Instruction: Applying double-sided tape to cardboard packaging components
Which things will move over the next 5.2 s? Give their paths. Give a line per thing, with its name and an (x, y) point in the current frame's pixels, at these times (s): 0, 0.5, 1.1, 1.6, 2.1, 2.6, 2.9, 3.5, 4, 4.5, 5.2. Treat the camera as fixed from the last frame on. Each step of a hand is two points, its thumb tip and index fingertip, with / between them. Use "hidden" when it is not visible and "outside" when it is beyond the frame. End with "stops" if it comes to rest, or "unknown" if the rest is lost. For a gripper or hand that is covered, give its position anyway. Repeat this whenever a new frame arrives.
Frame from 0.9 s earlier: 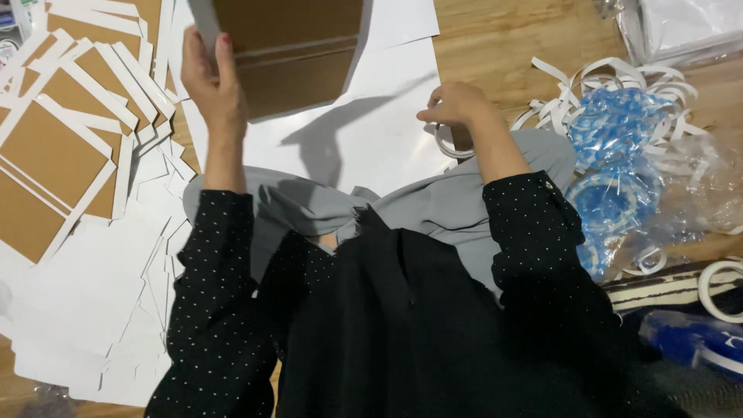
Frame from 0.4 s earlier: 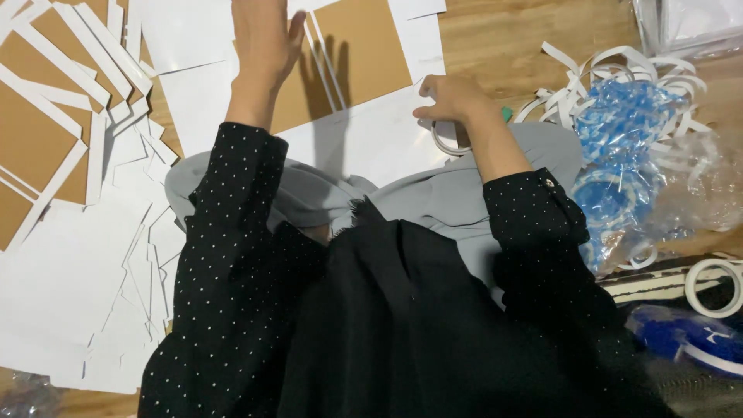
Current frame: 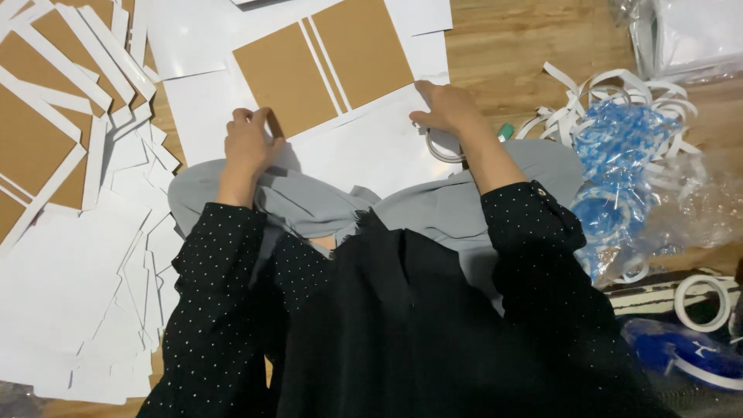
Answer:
roll of white double-sided tape: (446, 144) (394, 135) (378, 173) (377, 217) (381, 202) (410, 162) (380, 155) (333, 158) (332, 162) (333, 165) (337, 167)
left hand: (279, 141)/(263, 111) (328, 134)/(322, 116) (354, 164)/(352, 160) (346, 203)/(345, 199) (347, 178)/(346, 173) (293, 129)/(288, 120) (265, 135)/(263, 130) (272, 139)/(279, 133) (282, 147)/(281, 139) stops
right hand: (411, 116)/(419, 86) (398, 128)/(386, 113) (359, 169)/(361, 155) (357, 200)/(361, 188) (357, 180)/(362, 173) (383, 143)/(388, 140) (351, 139)/(356, 141) (300, 139)/(306, 137) (293, 140)/(305, 138) (294, 140)/(306, 138) (303, 147)/(309, 147)

